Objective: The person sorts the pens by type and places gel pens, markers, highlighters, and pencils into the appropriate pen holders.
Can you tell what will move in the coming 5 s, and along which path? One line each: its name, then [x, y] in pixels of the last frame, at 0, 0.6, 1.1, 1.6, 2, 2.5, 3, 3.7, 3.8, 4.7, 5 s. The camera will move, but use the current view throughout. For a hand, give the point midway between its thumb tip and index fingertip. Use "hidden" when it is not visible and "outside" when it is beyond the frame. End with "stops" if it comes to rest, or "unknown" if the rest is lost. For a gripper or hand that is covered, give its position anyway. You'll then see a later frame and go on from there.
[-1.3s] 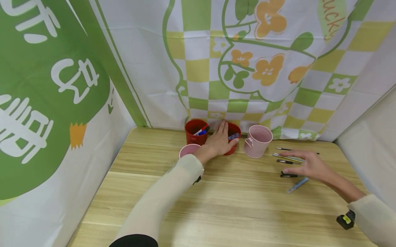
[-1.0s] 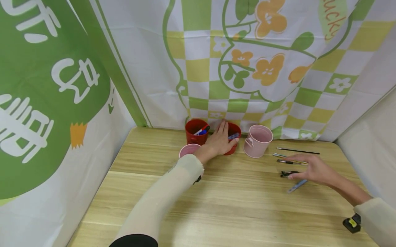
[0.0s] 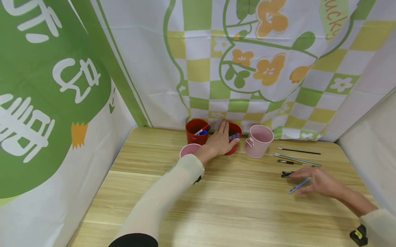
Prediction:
light blue highlighter: [299, 185] [299, 185] [299, 186] [300, 187] [300, 188] [298, 186] [294, 180] [299, 176] [298, 175] [288, 151] [284, 145]
right hand: [285, 183] [284, 188] [284, 188] [285, 189] [285, 189] [284, 186] [287, 181] [288, 168] [288, 166] [283, 145] [278, 140]

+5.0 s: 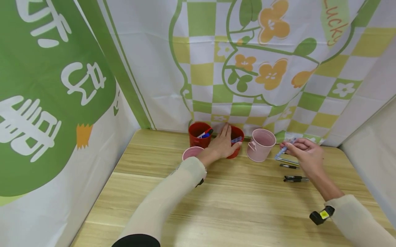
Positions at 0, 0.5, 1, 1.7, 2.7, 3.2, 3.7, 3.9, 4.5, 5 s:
light blue highlighter: [286, 148] [277, 140] [265, 134] [255, 130] [244, 135] [237, 138] stops
right hand: [280, 144] [272, 136] [262, 130] [252, 126] [240, 129] [239, 129] [243, 129] [246, 130] [256, 133] [268, 138]

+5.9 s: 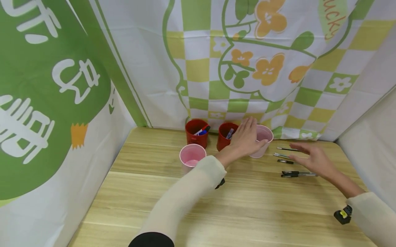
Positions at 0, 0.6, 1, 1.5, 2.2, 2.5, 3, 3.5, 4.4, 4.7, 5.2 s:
right hand: [281, 150] [284, 164] [286, 171] [286, 176] [284, 176] [284, 176] [284, 177] [283, 178] [282, 177] [283, 175] [287, 166]

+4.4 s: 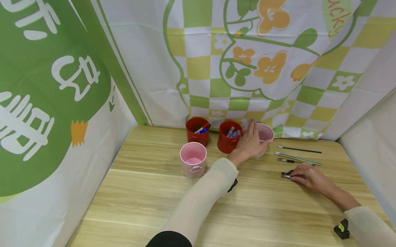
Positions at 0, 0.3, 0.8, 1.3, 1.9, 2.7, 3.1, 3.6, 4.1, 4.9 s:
black gel pen: [297, 178] [297, 176] [302, 174] [299, 160] [303, 140] [297, 125] [290, 124] [282, 125] [275, 128] [266, 133]
right hand: [282, 176] [284, 174] [288, 165] [293, 155] [299, 137] [293, 123] [286, 121] [279, 122] [271, 124] [271, 126]

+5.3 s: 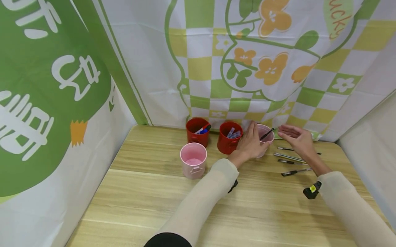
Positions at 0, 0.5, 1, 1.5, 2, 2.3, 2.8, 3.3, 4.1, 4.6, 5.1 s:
right hand: [273, 130] [275, 136] [278, 144] [281, 150] [284, 160] [283, 164] [283, 170] [280, 172] [280, 173] [280, 172] [283, 163]

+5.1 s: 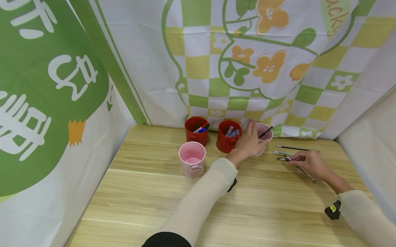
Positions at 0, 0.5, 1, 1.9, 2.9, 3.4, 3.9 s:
black gel pen: [299, 168] [297, 163] [293, 159] [293, 145] [294, 126] [288, 125] [280, 126]
right hand: [282, 161] [284, 154] [285, 151] [289, 139] [293, 120] [287, 119] [280, 119]

